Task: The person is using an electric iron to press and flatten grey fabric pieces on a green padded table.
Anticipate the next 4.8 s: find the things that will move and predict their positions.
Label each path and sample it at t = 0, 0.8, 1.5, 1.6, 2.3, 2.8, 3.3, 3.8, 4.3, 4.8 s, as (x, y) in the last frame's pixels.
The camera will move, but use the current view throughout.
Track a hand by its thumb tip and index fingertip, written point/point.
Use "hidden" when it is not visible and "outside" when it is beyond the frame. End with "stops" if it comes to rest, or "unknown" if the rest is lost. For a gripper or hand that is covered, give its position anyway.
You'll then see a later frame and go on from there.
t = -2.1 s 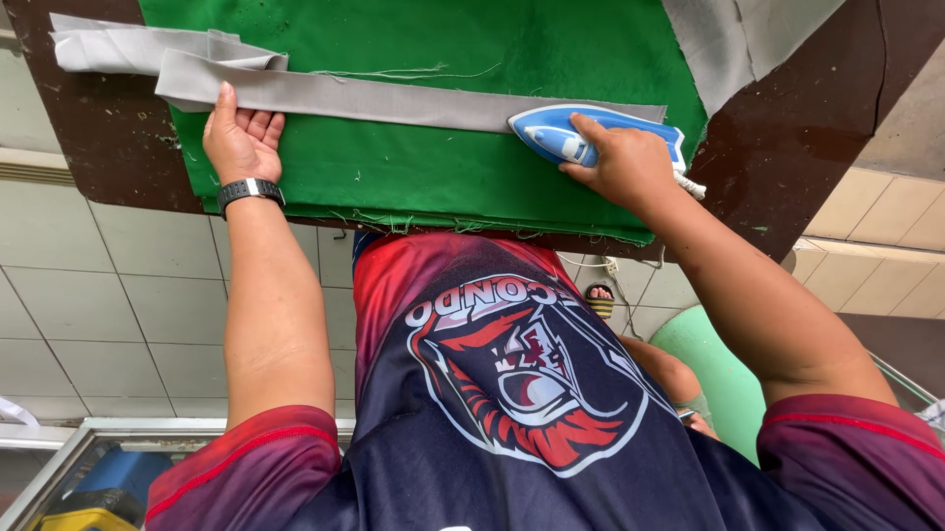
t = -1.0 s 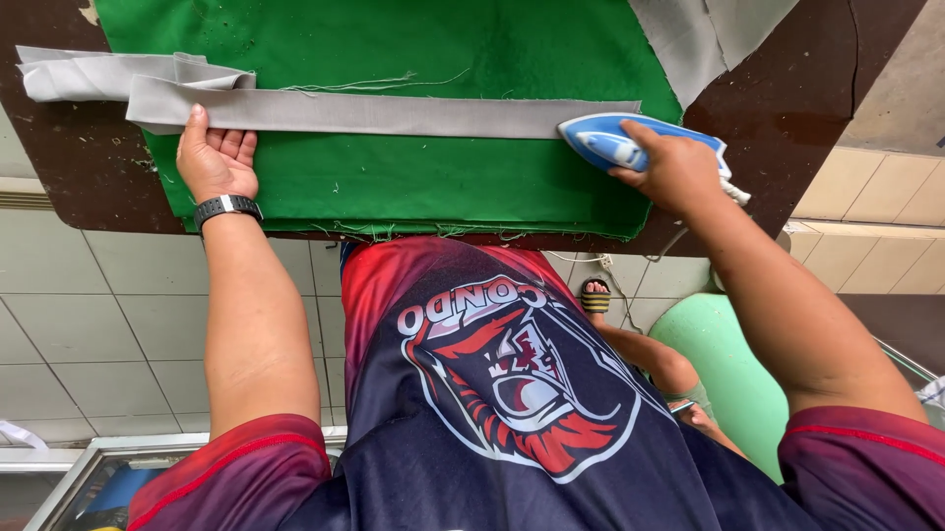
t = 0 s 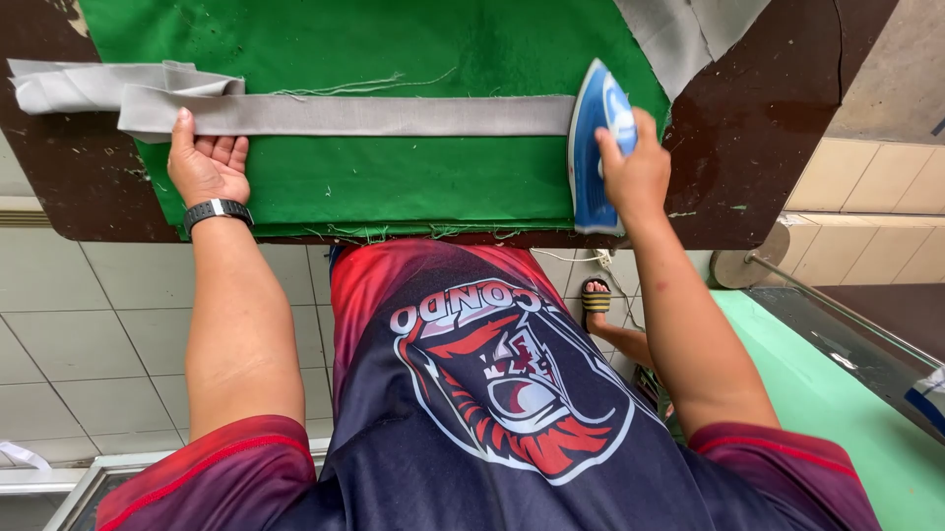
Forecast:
blue and white electric iron: (601, 148) (623, 206) (556, 140) (548, 163) (547, 179) (504, 133) (519, 146) (577, 165) (634, 181) (461, 119)
right hand: (603, 133)/(628, 118) (625, 189)/(650, 175) (557, 119)/(585, 102) (550, 146)/(577, 131) (542, 175)/(570, 151) (497, 120)/(526, 98) (515, 131)/(546, 111) (577, 148)/(607, 133) (629, 169)/(658, 149) (431, 156)/(436, 111)

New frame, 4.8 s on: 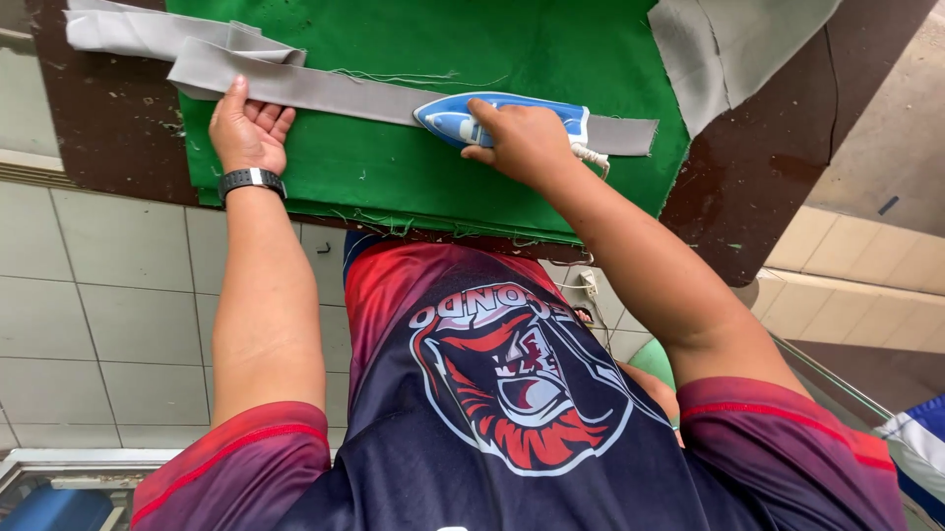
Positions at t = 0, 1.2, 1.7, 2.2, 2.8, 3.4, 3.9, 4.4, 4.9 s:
blue and white electric iron: (505, 124) (524, 138) (604, 208) (580, 190) (570, 185) (569, 184) (563, 182) (561, 182) (550, 167)
long grey fabric strip: (357, 97) (358, 96) (366, 85) (367, 82) (367, 75) (367, 67) (383, 79) (397, 80) (454, 113)
left hand: (242, 78)/(249, 79) (236, 79)/(243, 78) (243, 60)/(248, 67) unknown
right hand: (470, 155)/(482, 113) (490, 164)/(504, 122) (600, 198)/(620, 172) (601, 183)/(612, 167) (580, 208)/(601, 205) (577, 201)/(599, 195) (571, 202)/(595, 197) (565, 201)/(593, 180) (558, 191)/(576, 198)

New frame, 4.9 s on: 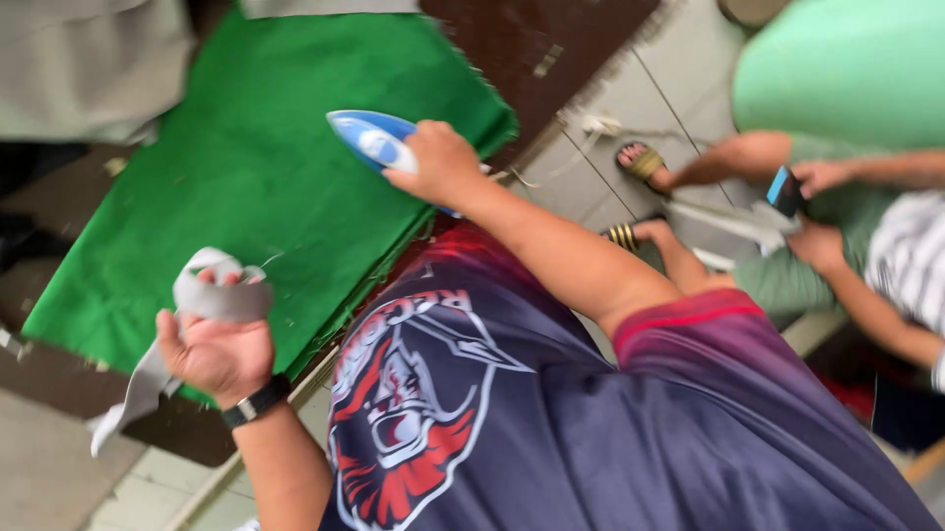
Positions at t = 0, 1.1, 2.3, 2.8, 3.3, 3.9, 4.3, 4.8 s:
blue and white electric iron: (387, 150) (437, 122) (425, 129) stops
long grey fabric strip: (199, 292) (212, 247) (217, 183) (276, 140) (248, 169) (97, 306) (126, 321) outside
left hand: (164, 315)/(200, 278) (218, 268)/(242, 226) outside outside outside outside (109, 415)/(82, 392) outside
right hand: (387, 176)/(412, 156) (387, 146)/(414, 100) outside unknown

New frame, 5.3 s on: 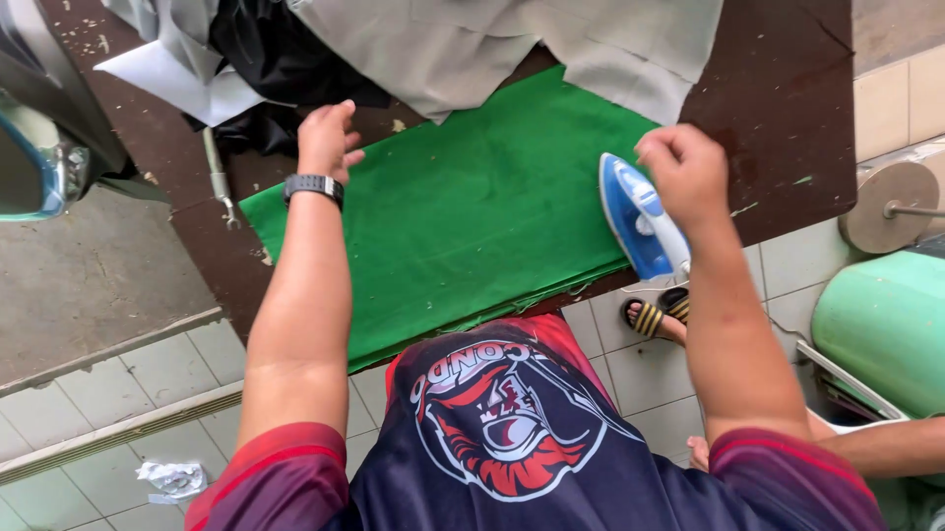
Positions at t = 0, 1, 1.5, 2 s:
grey fabric shirt panel: (524, 41) (509, 133) (397, 210) (375, 225)
left hand: (354, 99)/(332, 104) (266, 182)/(251, 182) (403, 303)/(432, 311) (311, 366)/(320, 343)
right hand: (642, 146)/(639, 149) (641, 197)/(653, 204) (430, 351)/(454, 347) (501, 259)/(507, 247)

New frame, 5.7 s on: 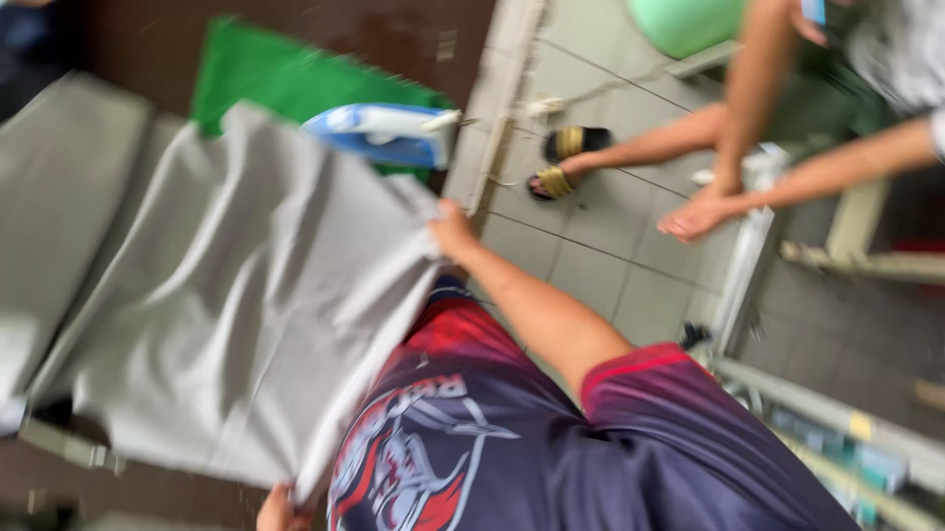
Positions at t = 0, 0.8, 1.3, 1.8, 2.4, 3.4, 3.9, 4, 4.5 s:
blue and white electric iron: (381, 134) (381, 134) (381, 134) (381, 134) (381, 134) (358, 174) (385, 200) (382, 211) (337, 301)
grey fabric shirt panel: (222, 280) (251, 274) (261, 269) (315, 277) (314, 280) (291, 282) (285, 276) (281, 279) (276, 279)
left hand: (318, 512)/(296, 474) (305, 440)/(287, 457) (316, 443)/(319, 453) (381, 450)/(384, 457) (391, 437)/(391, 455) (311, 401)/(317, 406) (243, 400)/(233, 416) (236, 397)/(224, 412) (218, 393)/(221, 396)
right hand: (429, 224)/(431, 210) (439, 174)/(453, 146) (444, 179)/(448, 176) (495, 202)/(502, 185) (475, 211)/(488, 199) (319, 173)/(301, 167) (336, 217)/(329, 199) (334, 229)/(327, 213) (278, 332)/(279, 311)

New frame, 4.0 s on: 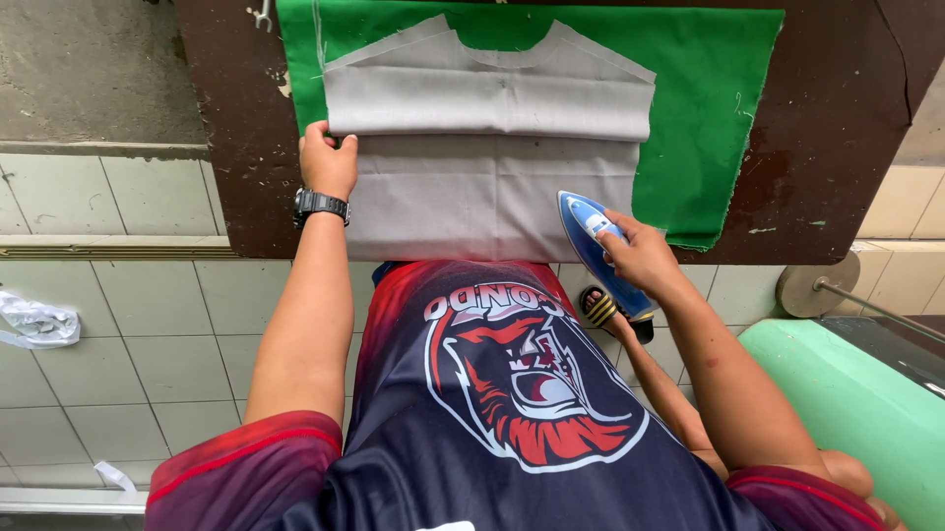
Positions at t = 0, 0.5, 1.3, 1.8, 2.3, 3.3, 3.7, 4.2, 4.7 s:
blue and white electric iron: (605, 252) (510, 243) (498, 250) (541, 274) (605, 283) (638, 288) (611, 285) (588, 290) (556, 287)
left hand: (352, 137)/(328, 127) (348, 113)/(344, 116) (343, 105)/(336, 119) (346, 108)/(345, 112) stops
right hand: (601, 236)/(604, 214) (497, 221)/(504, 202) (472, 234)/(488, 210) (528, 251)/(543, 230) (598, 258)/(610, 243) (643, 251)/(648, 245) (614, 247)/(620, 239) (588, 259)/(597, 250) (550, 263)/(562, 248)

